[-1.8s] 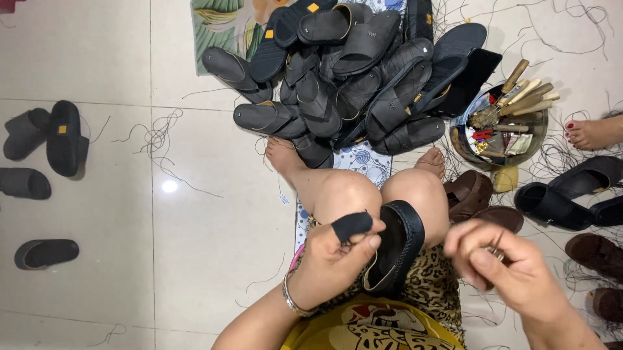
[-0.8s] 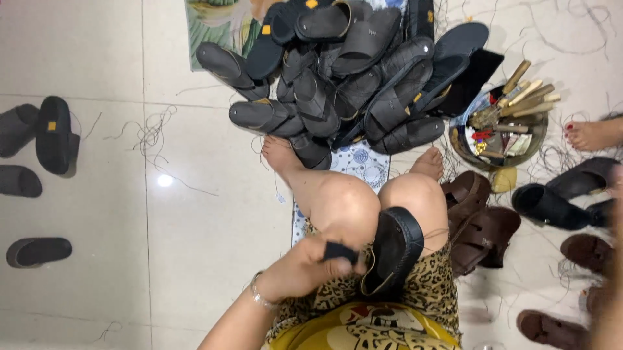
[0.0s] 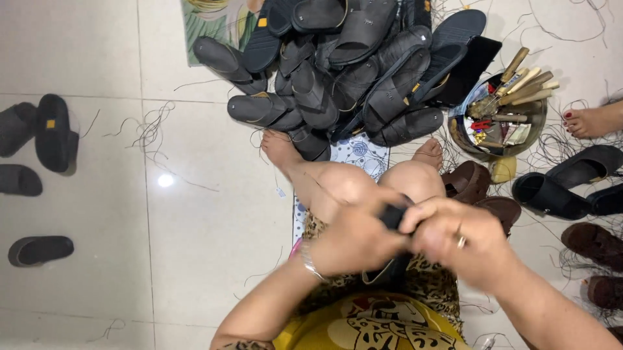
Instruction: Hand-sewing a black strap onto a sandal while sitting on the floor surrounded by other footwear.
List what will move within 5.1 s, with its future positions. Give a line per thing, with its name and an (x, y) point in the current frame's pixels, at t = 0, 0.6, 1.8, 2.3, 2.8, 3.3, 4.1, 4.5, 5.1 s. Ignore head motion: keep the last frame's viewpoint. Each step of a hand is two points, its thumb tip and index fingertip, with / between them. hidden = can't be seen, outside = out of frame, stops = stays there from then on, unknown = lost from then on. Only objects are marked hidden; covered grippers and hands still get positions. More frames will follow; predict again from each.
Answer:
black thong sandal: (391, 243) (431, 230) (388, 231) (394, 225) (409, 221) (407, 205) (394, 196) (388, 198) (392, 215)
sewing awl: (459, 241) (508, 195) hidden (441, 248) hidden hidden hidden hidden hidden
black sewing thread: (316, 183) (319, 204) hidden hidden hidden hidden hidden hidden hidden
left hand: (394, 234)/(378, 223) (224, 221)/(242, 225) (363, 252)/(341, 213) (398, 257)/(378, 232) (409, 250)/(405, 215) (395, 225)/(397, 219) (383, 210)/(384, 216) (373, 204)/(369, 212) (391, 227)/(393, 216)
right hand: (427, 235)/(421, 245) (473, 204)/(478, 142) (449, 258)/(430, 230) (454, 269)/(419, 238) (443, 237)/(440, 217) (342, 161)/(334, 142) (257, 162)/(248, 143) (250, 158)/(248, 145) (288, 175)/(292, 176)

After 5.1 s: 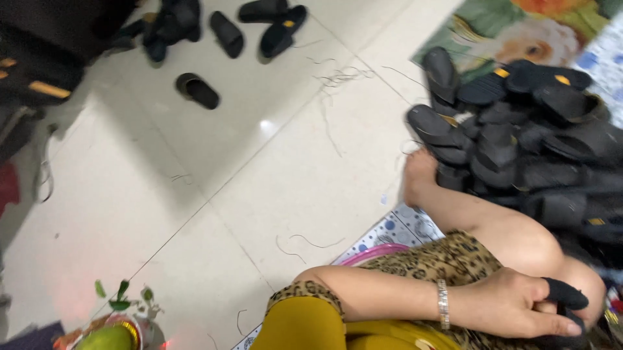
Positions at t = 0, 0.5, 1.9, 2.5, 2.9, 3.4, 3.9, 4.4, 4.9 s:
black thong sandal: (565, 321) (553, 337) (553, 337) (553, 342) (544, 334) (544, 334) (551, 337) (588, 338) (547, 338)
left hand: (567, 331)/(563, 323) (498, 344)/(481, 340) (409, 193)/(414, 183) outside/(521, 329) outside (504, 345)/(491, 338) (534, 339)/(545, 338) (538, 310)/(563, 296) outside
right hand: (442, 202)/(445, 205) outside outside outside outside outside outside outside outside

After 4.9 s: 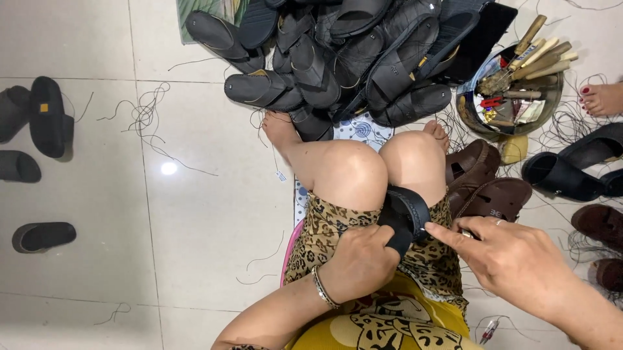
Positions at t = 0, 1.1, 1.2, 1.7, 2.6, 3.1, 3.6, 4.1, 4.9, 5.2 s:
sewing awl: (458, 232) (492, 246) (479, 241) (426, 249) (455, 237) (476, 228) (447, 236) (418, 230) (438, 234) (409, 228)
black sewing thread: hidden hidden hidden (387, 226) (417, 243) (420, 194) (362, 211) (319, 188) hidden hidden
left hand: (392, 252)/(381, 260) (376, 228)/(383, 205) (387, 231)/(391, 197) (358, 223)/(356, 203) (243, 164)/(265, 180) (337, 226)/(335, 210) (354, 216)/(336, 190) (405, 241)/(389, 225) (391, 238)/(395, 225) (362, 285)/(368, 279)
right hand: (473, 252)/(434, 226) (486, 262)/(470, 224) (458, 246)/(447, 230) (430, 254)/(407, 248) (437, 248)/(435, 260) (458, 248)/(447, 206) (468, 258)/(429, 229) (438, 243)/(428, 225) (453, 252)/(423, 220) (431, 238)/(423, 219)

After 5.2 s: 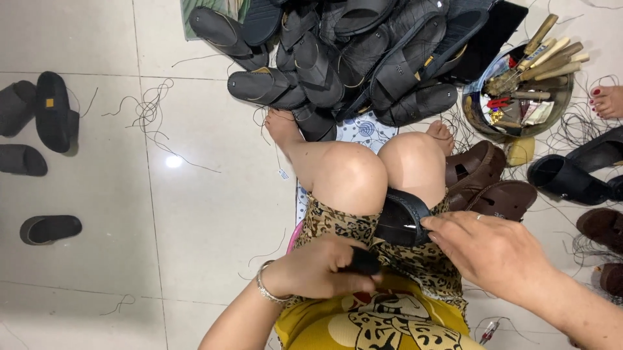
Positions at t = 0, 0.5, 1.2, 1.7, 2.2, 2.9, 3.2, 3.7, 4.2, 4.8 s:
sewing awl: (417, 228) (445, 233) (503, 267) (499, 252) (455, 257) (472, 239) (480, 231) (495, 217) (443, 236) (427, 225)
black sewing thread: hidden hidden hidden hidden (406, 241) (351, 205) (334, 206) (349, 199) hidden hidden
left hand: (368, 286)/(374, 279) (402, 239)/(403, 230) (386, 221)/(385, 206) (374, 216)/(365, 232) (393, 255)/(385, 264) (291, 203)/(312, 205) (247, 168)/(263, 185) (287, 203)/(288, 209) (400, 244)/(386, 189) (405, 246)/(397, 219)
right hand: (440, 238)/(432, 219) (459, 250)/(432, 222) (471, 263)/(467, 273) (470, 257)/(460, 245) (426, 262)/(414, 247) (440, 241)/(435, 226) (460, 212)/(459, 247) (481, 245)/(463, 194) (473, 250)/(437, 224) (433, 235)/(432, 216)

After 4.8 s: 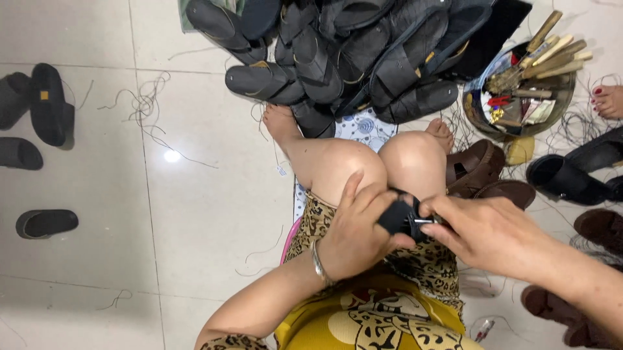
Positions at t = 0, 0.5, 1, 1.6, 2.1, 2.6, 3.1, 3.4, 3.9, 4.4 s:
black thong sandal: (406, 216) (401, 216) (403, 219) (397, 219) (397, 219) (401, 211) (406, 200) (405, 183) (406, 190) (414, 191)
sewing awl: (426, 221) (407, 221) (444, 234) (460, 241) (474, 247) (476, 248) (454, 225) (447, 233) (462, 234) (479, 236)
black sewing thread: hidden hidden hidden hidden (342, 210) (361, 201) (375, 195) (330, 150) hidden hidden
left hand: (405, 241)/(397, 214) (390, 228)/(392, 216) (394, 226)/(389, 222) (354, 245)/(337, 261) (255, 181)/(272, 200) (392, 254)/(394, 241) (239, 182)/(225, 180) (398, 253)/(391, 209) (235, 179)/(216, 168) (420, 243)/(394, 223)
right hand: (433, 230)/(432, 212) (440, 231)/(424, 213) (449, 236)/(440, 240) unknown

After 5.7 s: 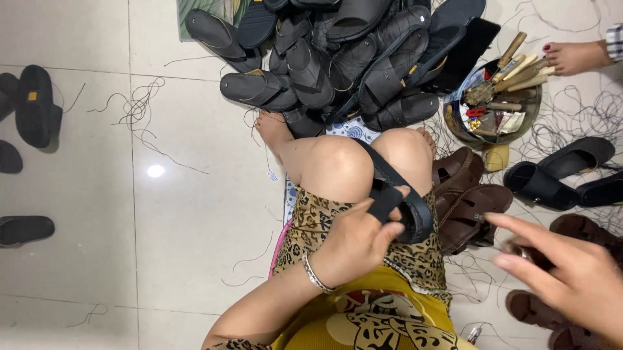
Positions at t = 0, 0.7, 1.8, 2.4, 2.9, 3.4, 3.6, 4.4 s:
sewing awl: (514, 251) (463, 240) (468, 234) (429, 232) (445, 233) (422, 231) (417, 231) (435, 232)
left hand: (397, 229)/(406, 193) (368, 244)/(370, 230) (392, 214)/(390, 213) (243, 188)/(246, 176) (410, 244)/(397, 210) (402, 253)/(407, 243) (392, 235)/(397, 227) (349, 223)/(345, 222)
right hand: (503, 262)/(489, 226) (465, 228)/(457, 221) (465, 208)/(453, 235) (464, 253)/(430, 225) (457, 253)/(431, 224) (437, 239)/(436, 222) (445, 239)/(437, 223) (535, 245)/(504, 219)

